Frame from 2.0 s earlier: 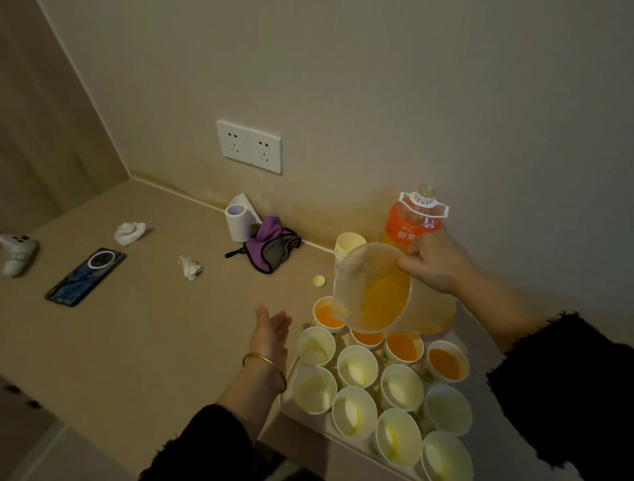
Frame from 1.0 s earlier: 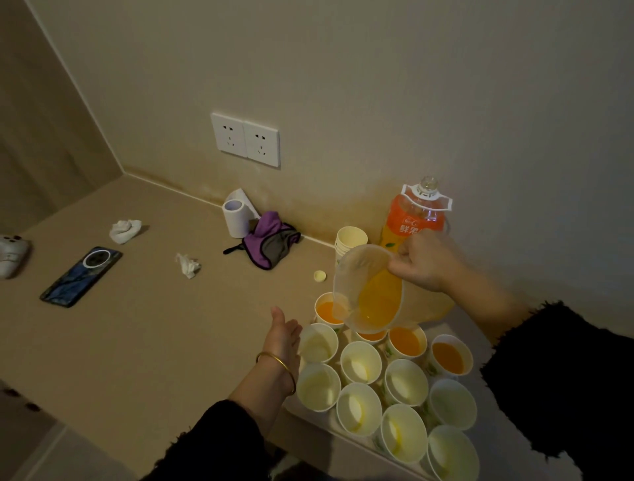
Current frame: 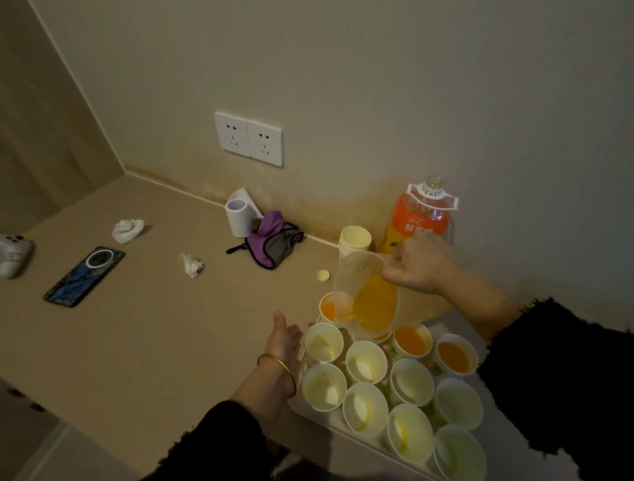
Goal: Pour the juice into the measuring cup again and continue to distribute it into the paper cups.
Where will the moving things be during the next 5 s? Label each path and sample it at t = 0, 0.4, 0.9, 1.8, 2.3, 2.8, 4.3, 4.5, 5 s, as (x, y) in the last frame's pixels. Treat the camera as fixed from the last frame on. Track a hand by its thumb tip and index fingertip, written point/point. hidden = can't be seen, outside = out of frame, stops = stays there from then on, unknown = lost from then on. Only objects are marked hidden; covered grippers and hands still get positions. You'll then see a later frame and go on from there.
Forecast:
right hand: (382, 266)/(409, 275) (382, 270)/(407, 277) (377, 272)/(405, 276) (374, 267)/(406, 273) (369, 271)/(403, 274) stops

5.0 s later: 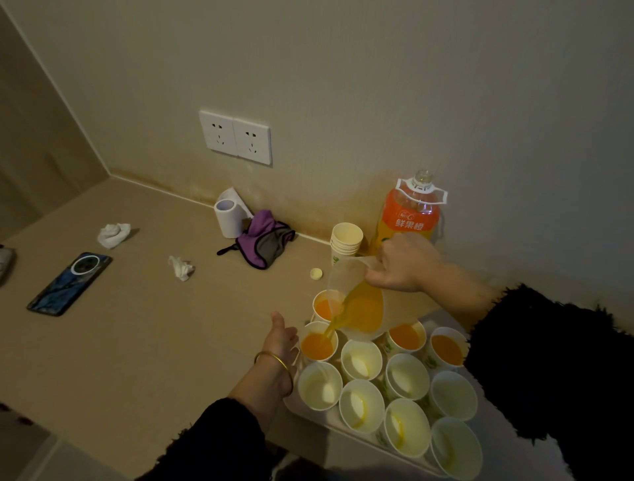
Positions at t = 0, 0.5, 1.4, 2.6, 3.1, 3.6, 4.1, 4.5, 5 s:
translucent plastic measuring cup: (377, 299) (378, 298) (380, 295) (425, 300) (434, 313) (430, 314) (429, 317) stops
left hand: (276, 311)/(297, 329) (279, 308)/(298, 327) (275, 303)/(297, 314) (305, 301)/(327, 313) (315, 306)/(339, 318) (313, 308)/(335, 321) (318, 310)/(339, 324) stops
right hand: (360, 267)/(392, 269) (359, 267)/(391, 270) (362, 267)/(394, 269) (421, 270)/(444, 271) (424, 281)/(449, 281) (419, 284)/(447, 285) (413, 282)/(443, 284) (412, 284)/(443, 285) (409, 286)/(444, 288)

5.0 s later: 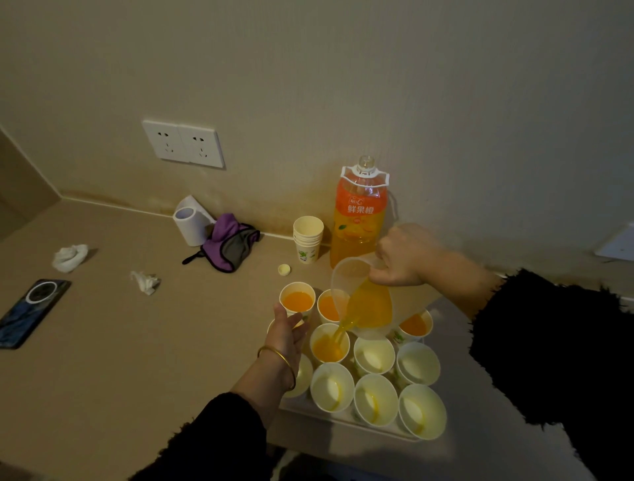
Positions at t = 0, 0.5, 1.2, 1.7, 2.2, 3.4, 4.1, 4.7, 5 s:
translucent plastic measuring cup: (381, 297) (382, 298) (381, 300) (381, 301) (380, 301) (382, 303) (397, 294) (450, 313) (458, 322)
left hand: (279, 304)/(306, 315) (282, 305)/(306, 315) (282, 305)/(307, 316) (282, 305)/(308, 317) (280, 306)/(306, 317) (283, 305)/(311, 315) (298, 295)/(322, 308) (324, 295)/(348, 311) (333, 296)/(356, 312)
right hand: (361, 266)/(393, 264) (359, 267)/(391, 266) (357, 270)/(389, 268) (357, 271)/(391, 266) (357, 270)/(389, 268) (359, 271)/(389, 269) (386, 264)/(417, 266) (445, 278)/(476, 285) (441, 284)/(481, 295)

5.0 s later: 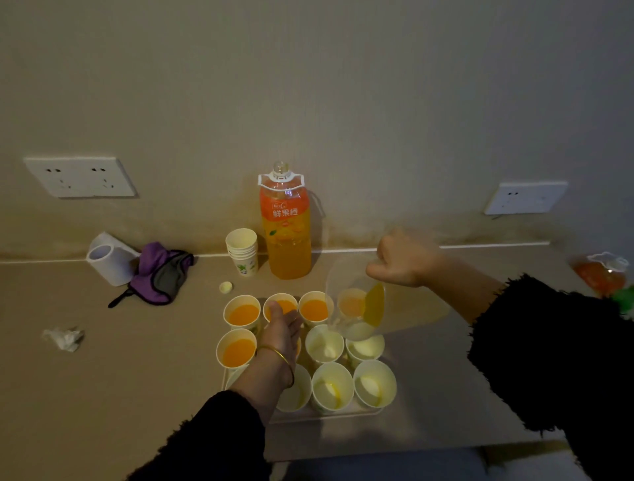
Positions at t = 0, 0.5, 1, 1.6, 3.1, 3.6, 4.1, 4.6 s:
translucent plastic measuring cup: (383, 295) (378, 301) (377, 304) stops
right hand: (363, 264)/(396, 266) (353, 271)/(383, 272) stops

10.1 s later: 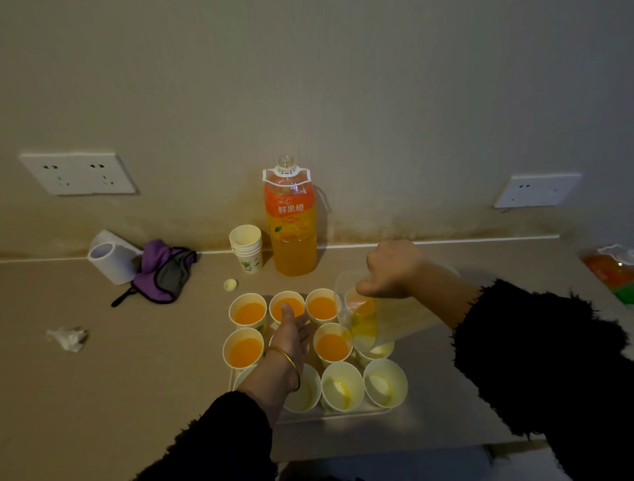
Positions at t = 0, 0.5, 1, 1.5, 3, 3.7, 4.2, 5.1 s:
translucent plastic measuring cup: (390, 305) (393, 307) (391, 308) (389, 304) (442, 318) stops
left hand: (287, 303)/(312, 315) (289, 303)/(314, 315) (291, 303)/(315, 314) (293, 301)/(316, 312) (329, 300)/(350, 316) stops
right hand: (354, 277)/(385, 277) (356, 279)/(387, 277) (353, 281)/(385, 279) (356, 274)/(384, 274) (403, 281)/(421, 270) (401, 281)/(418, 269) stops

